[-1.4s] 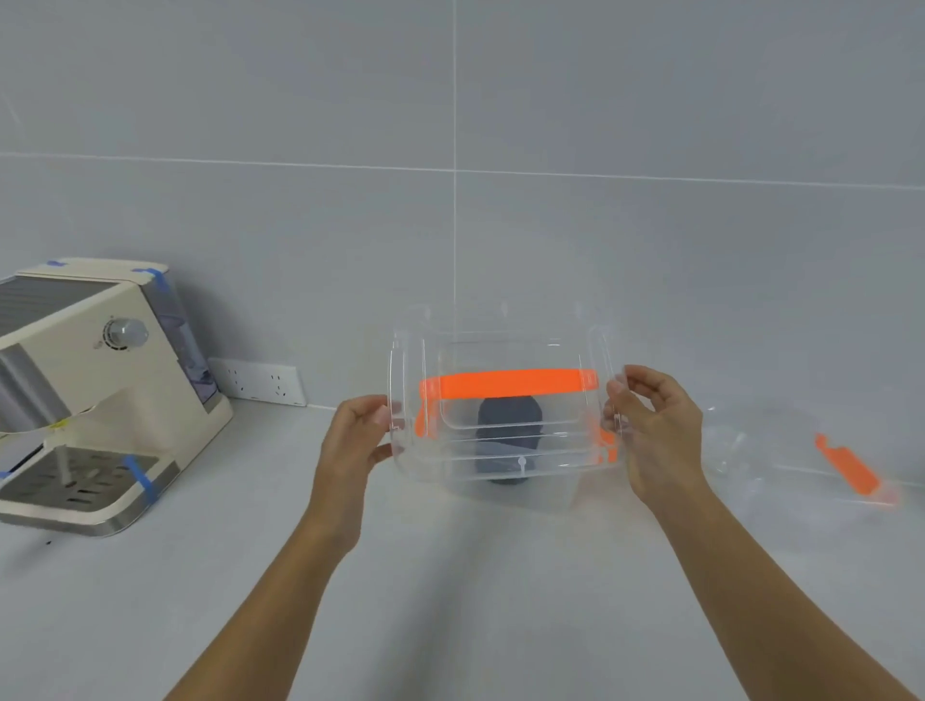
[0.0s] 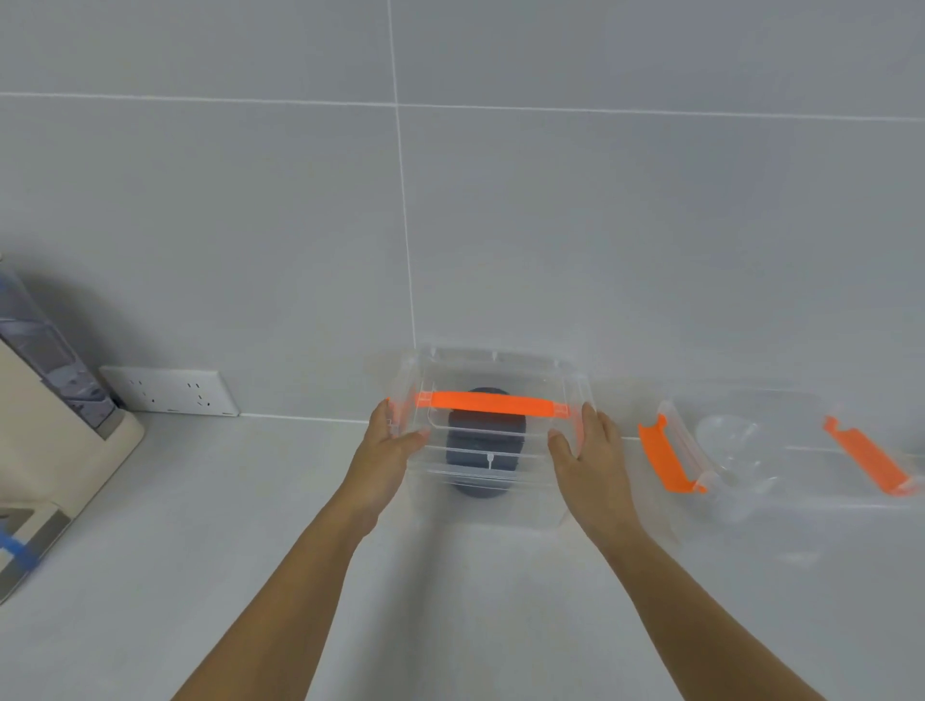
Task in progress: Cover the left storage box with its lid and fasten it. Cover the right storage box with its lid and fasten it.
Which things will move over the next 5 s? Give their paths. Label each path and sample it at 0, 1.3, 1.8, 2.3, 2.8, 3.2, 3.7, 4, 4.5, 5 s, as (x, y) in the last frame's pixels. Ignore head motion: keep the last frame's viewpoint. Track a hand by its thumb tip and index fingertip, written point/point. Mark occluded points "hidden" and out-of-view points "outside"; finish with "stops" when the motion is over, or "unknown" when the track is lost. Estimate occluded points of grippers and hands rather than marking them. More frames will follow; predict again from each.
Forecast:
left hand: (423, 426)/(395, 389) (408, 414)/(407, 423) (407, 406)/(392, 424) (402, 409)/(394, 428) (403, 407)/(387, 433) (393, 373)/(363, 371) (540, 379)/(480, 301) (776, 470)/(701, 326) outside outside
right hand: (554, 431)/(578, 402) (565, 428)/(566, 441) (576, 425)/(591, 440) (581, 422)/(591, 438) (578, 418)/(590, 435) (591, 404)/(617, 403) (726, 469)/(794, 348) outside outside outside

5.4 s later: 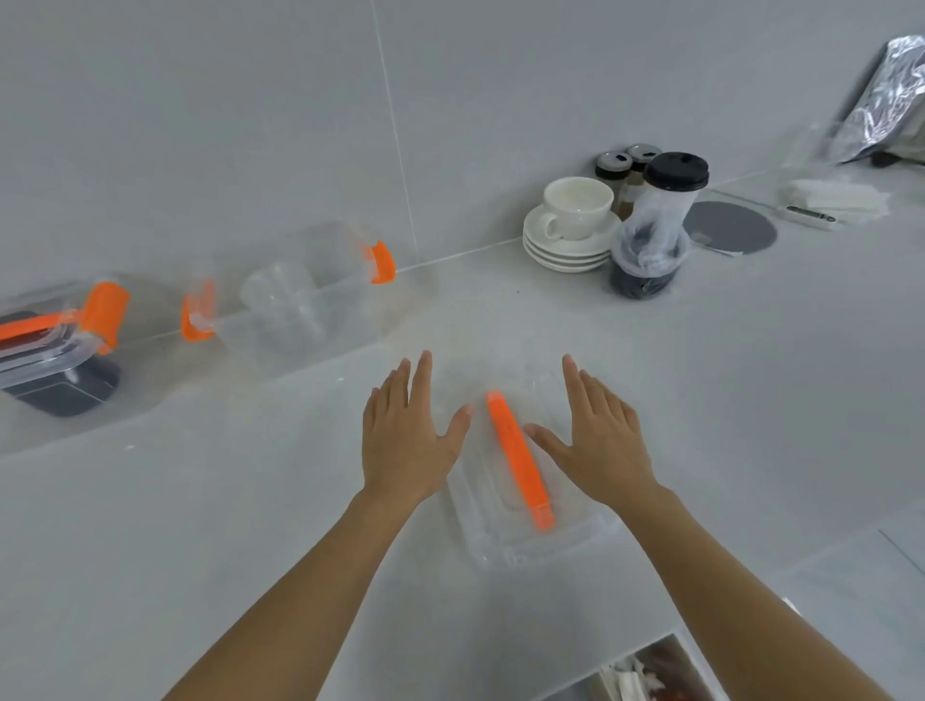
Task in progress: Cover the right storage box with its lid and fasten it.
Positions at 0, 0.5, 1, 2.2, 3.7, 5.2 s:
clear plastic lid with orange handle: (522, 461) (516, 464) (479, 433) (300, 295) (274, 258) (285, 270)
left hand: (466, 401)/(420, 347) (472, 453)/(441, 473) (428, 435)/(398, 412) (272, 348)/(227, 332) (203, 298)/(187, 278) (215, 298)/(167, 290)
right hand: (526, 421)/(571, 352) (528, 450)/(563, 405) (502, 402)/(532, 367) (384, 344)/(422, 287) (348, 230)/(359, 209) (359, 248)/(393, 230)

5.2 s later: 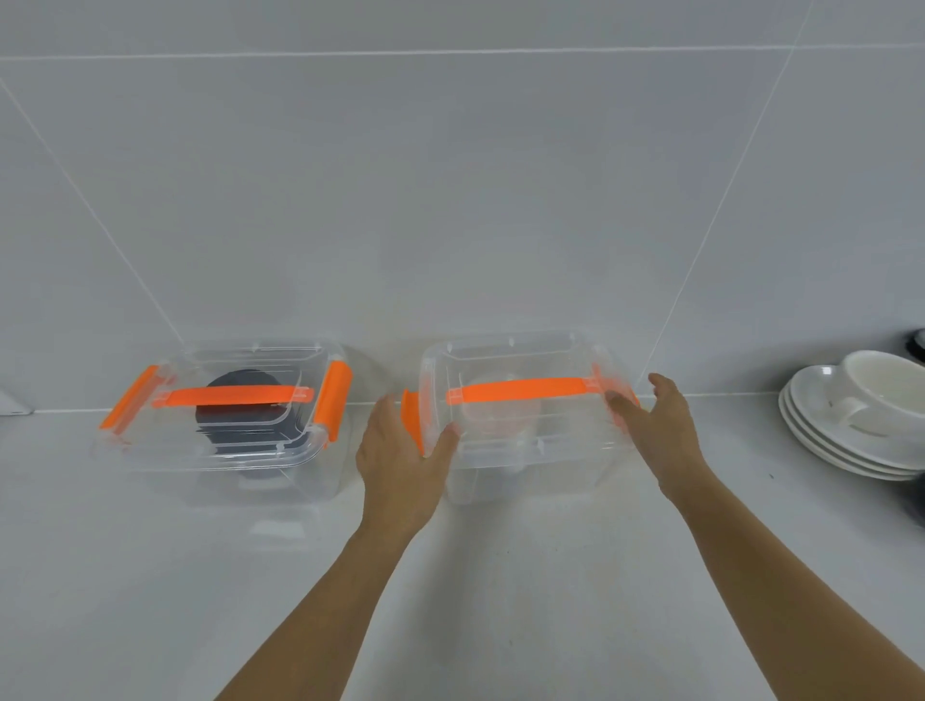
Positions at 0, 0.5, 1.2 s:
left hand: (451, 420)/(398, 389) (447, 417)/(430, 412) (440, 417)/(431, 426)
right hand: (610, 390)/(645, 372) (613, 393)/(625, 397) (621, 393)/(626, 407)

